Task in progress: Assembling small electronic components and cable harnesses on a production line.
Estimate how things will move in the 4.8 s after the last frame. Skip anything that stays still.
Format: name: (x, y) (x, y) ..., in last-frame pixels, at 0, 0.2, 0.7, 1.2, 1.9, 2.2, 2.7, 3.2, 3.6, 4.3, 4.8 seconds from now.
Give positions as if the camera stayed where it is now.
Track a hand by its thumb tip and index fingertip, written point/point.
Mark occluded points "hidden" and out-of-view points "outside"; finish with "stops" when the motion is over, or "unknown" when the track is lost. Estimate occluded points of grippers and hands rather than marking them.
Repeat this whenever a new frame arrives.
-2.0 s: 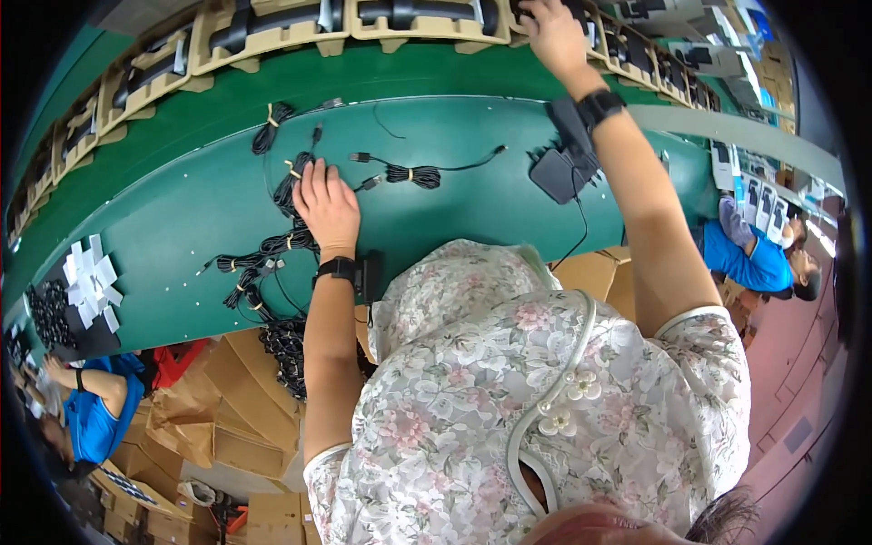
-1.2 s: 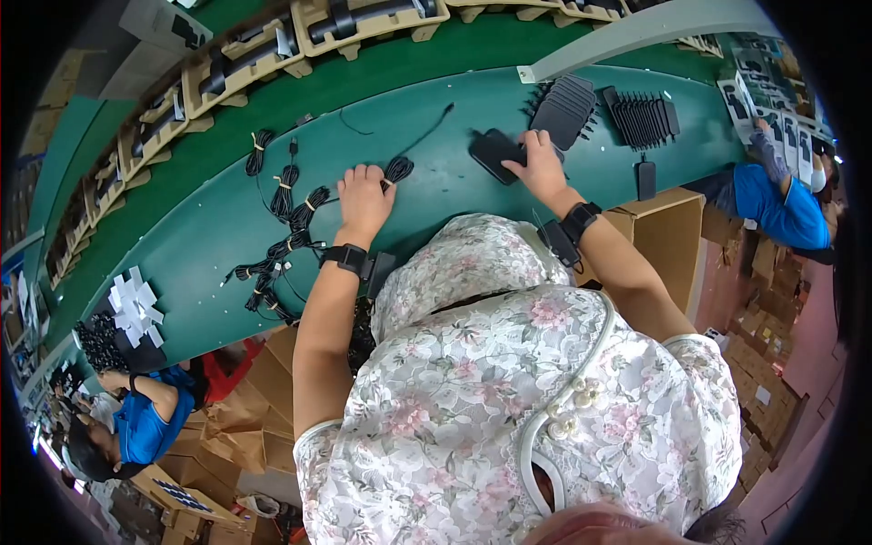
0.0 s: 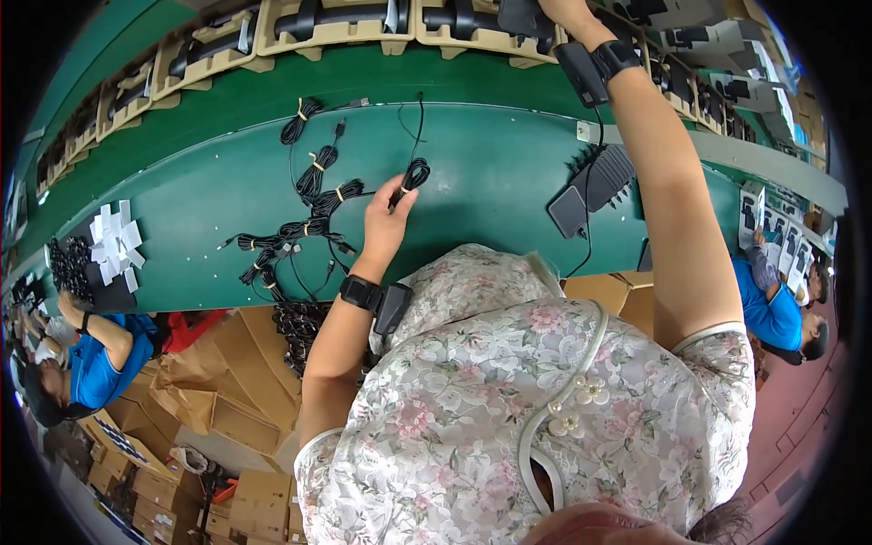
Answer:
coiled black USB cable: (413, 177) (415, 180) (441, 164) (469, 202) (467, 118) (479, 15) hidden hidden hidden hidden hidden
flat black plastic plate: (518, 15) (511, 19) (538, 18) stops
left hand: (411, 194)/(404, 178) (419, 195)/(410, 180) (437, 192)/(434, 172) (454, 210)/(457, 189) (362, 185)/(328, 163) (341, 194)/(316, 177) (349, 194)/(321, 177) (347, 196)/(320, 180) (338, 193)/(312, 177) (318, 198)/(299, 179) (311, 213)/(302, 193)
right hand: outside outside (457, 145)/(439, 127) (479, 160)/(448, 140) (463, 126)/(464, 108) (483, 22)/(492, 15) outside/(484, 1) (472, 8)/outside (475, 14)/(474, 2) (562, 177)/(584, 159) (519, 214)/(543, 185)

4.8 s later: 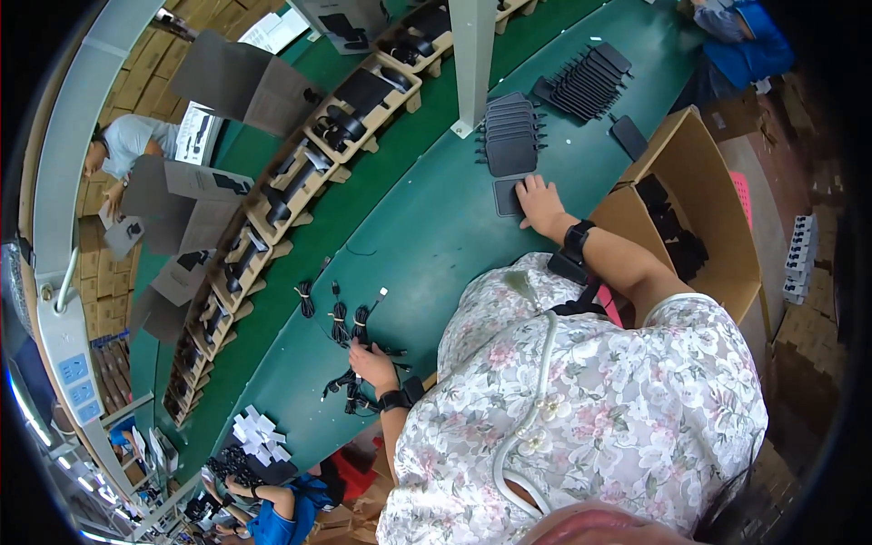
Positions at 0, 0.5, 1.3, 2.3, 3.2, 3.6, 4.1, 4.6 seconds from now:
flat black plastic plate: (512, 195) (506, 201) (503, 219) (452, 256) (292, 158) stops
coiled black USB cable: (362, 357) (367, 343) (408, 338) (410, 337) (411, 349) (406, 341) (393, 342) (405, 348)
left hand: (375, 347)/(357, 338) (405, 303)/(396, 294) (417, 347)/(386, 320) (425, 342)/(385, 311) (430, 328)/(396, 306) (413, 321)/(409, 315) (409, 324)/(403, 314) (404, 297)/(393, 295)
right hand: (526, 225)/(522, 184) (522, 217)/(527, 177) (510, 213)/(517, 196) (475, 252)/(459, 227) (336, 139)/(339, 114) (393, 280)/(395, 270) (407, 282)/(413, 275) (424, 306)/(397, 300)

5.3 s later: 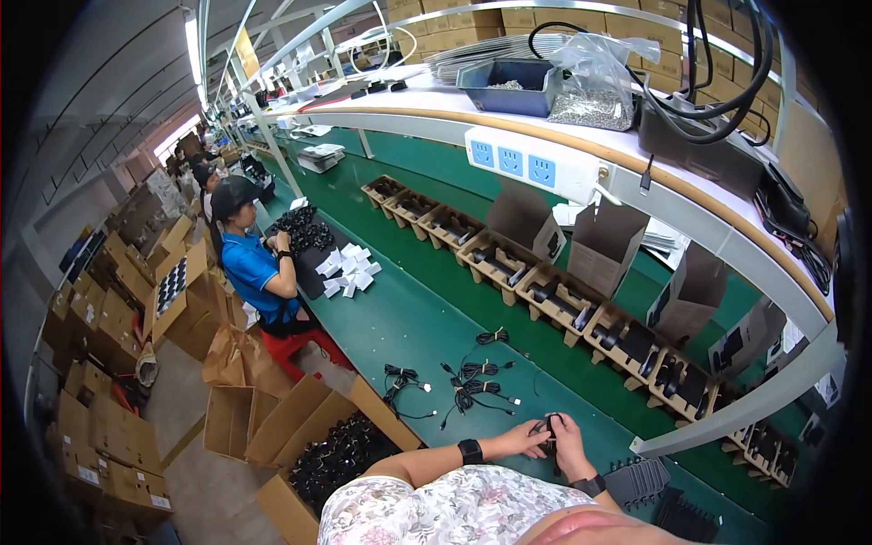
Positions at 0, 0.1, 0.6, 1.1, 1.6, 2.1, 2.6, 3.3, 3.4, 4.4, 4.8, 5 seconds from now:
coiled black USB cable: (548, 436) (547, 430) (541, 427) (523, 421) (540, 411) hidden hidden hidden hidden hidden hidden hidden
left hand: (551, 434)/(549, 424) (550, 434)/(552, 429) (528, 432)/(526, 425) (520, 428)/(524, 411) (500, 404)/(498, 391) (447, 408)/(438, 374) (453, 416)/(445, 376) unknown
right hand: (552, 417)/(547, 416) (554, 412)/(548, 408) (543, 438)/(538, 414) (519, 429)/(531, 406) (537, 415)/(545, 412) (625, 344)/(633, 344) (633, 324)/(633, 329) (626, 334)/(637, 324) (627, 329)/(635, 322) (600, 453)/(605, 444) (598, 467)/(606, 461) (612, 478)/(636, 470)

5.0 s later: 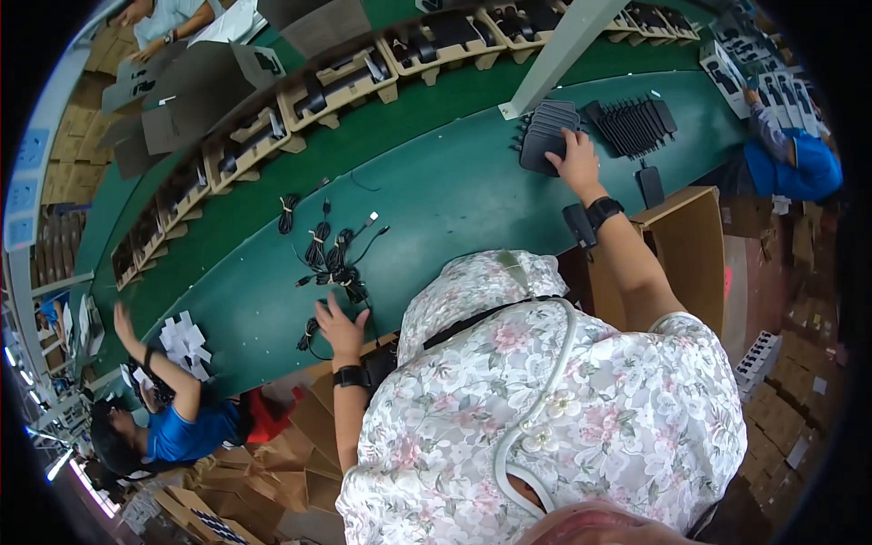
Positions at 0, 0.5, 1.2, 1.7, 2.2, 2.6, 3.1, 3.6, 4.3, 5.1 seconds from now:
coiled black USB cable: (287, 213) (287, 213) (282, 216) (318, 214) (301, 257) stops
coiled black USB cable: (339, 247) (339, 247) (339, 247) (339, 247) (382, 243) (383, 224) (398, 234) (359, 228) (340, 219) (383, 253)
flat black plastic plate: (541, 150) (506, 173) (497, 181) (494, 178) (490, 178) (488, 197) (475, 207) (412, 189) (404, 178) (400, 88)
flat black plastic plate: hidden (518, 153) (506, 160) (516, 155) (518, 158) (514, 154) (491, 174) stops
left hand: (364, 311)/(328, 293) (363, 289)/(343, 283) (318, 227)/(283, 218) (326, 234)/(313, 224) (383, 266)/(369, 249) (388, 239)/(374, 227) (408, 238)/(394, 229) (388, 222)/(389, 218) (368, 206)/(371, 199) (392, 259)/(381, 253)
right hand: (551, 157)/(561, 132) (521, 196)/(525, 154) (506, 203)/(513, 168) (501, 204)/(505, 166) (498, 199)/(503, 157) (491, 198)/(493, 169) (470, 199)/(466, 185) (423, 190)/(428, 186) (415, 164)/(408, 152) (383, 41)/(369, 32)

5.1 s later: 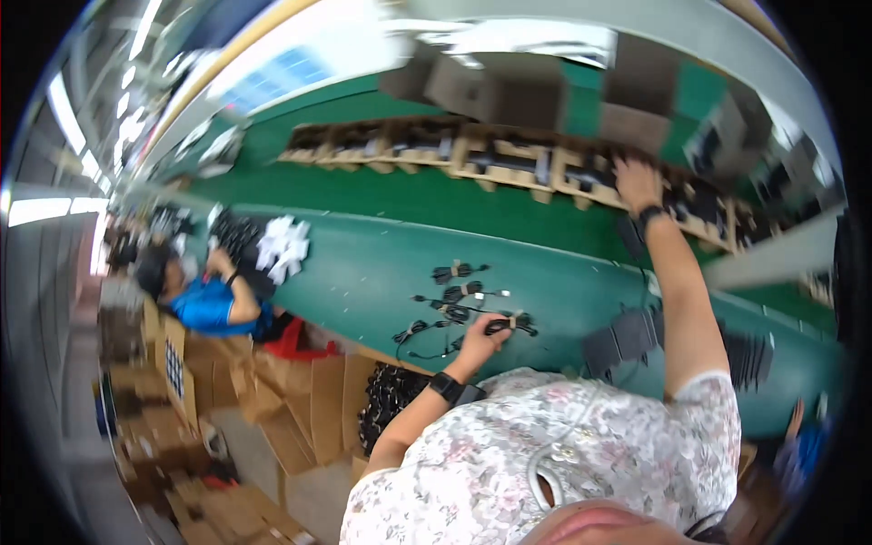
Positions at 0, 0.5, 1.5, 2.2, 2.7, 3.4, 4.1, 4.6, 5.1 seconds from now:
coiled black USB cable: (508, 324) (520, 283) (522, 341) (536, 296) (601, 166) hidden hidden hidden hidden
flat black plastic plate: (609, 212) (632, 169) stops
flat black plastic plate: (623, 331) (623, 331) (623, 331) (623, 331) (623, 331) hidden hidden (613, 320) (594, 313)
left hand: (508, 332)/(504, 321) (514, 301)/(510, 282) (525, 333)/(521, 345) (504, 306)/(504, 309) (463, 322)/(462, 321) (452, 322)/(450, 322) (446, 325)/(445, 324) (449, 338)/(439, 326) (449, 338)/(438, 325)
right hand: (620, 164)/(614, 147) (527, 297)/(516, 279) (520, 359)/(518, 326) (531, 314)/(535, 295) (599, 157)/(608, 160) (578, 161)/(584, 153) (581, 236)/(582, 212) (600, 346)/(632, 319) (585, 326)/(615, 305)

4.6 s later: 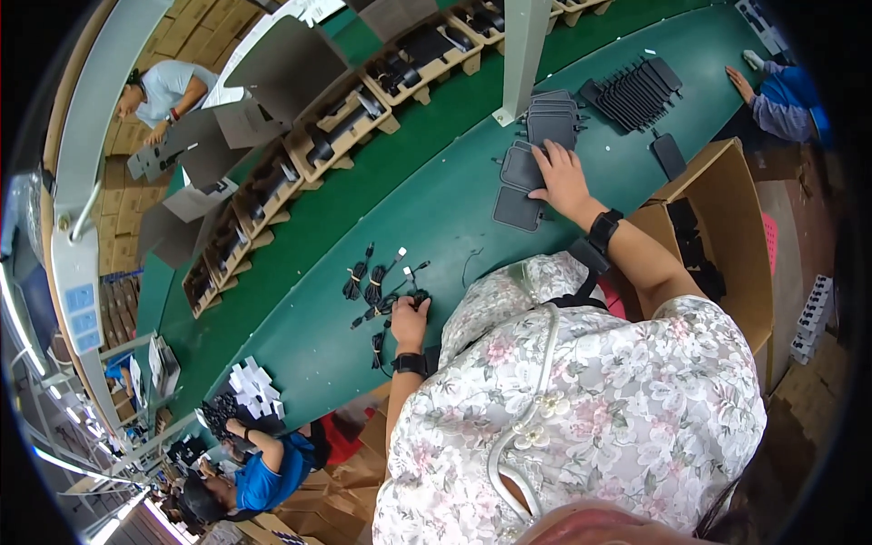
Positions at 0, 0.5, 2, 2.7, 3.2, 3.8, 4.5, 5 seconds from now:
flat black plastic plate: (523, 165) (505, 176) (338, 95) (339, 113) (329, 102) (329, 90) stops
left hand: (426, 301)/(411, 301) (425, 301)/(408, 301) (435, 300)/(433, 293) (430, 298)/(430, 291) stops
right hand: (535, 192)/(537, 149) (509, 190)/(516, 152) (341, 56)/(344, 50) (352, 72)/(361, 72) (347, 65)/(358, 58) (458, 37)/(454, 22) (420, 33)/(423, 28) (410, 23)/(412, 22)

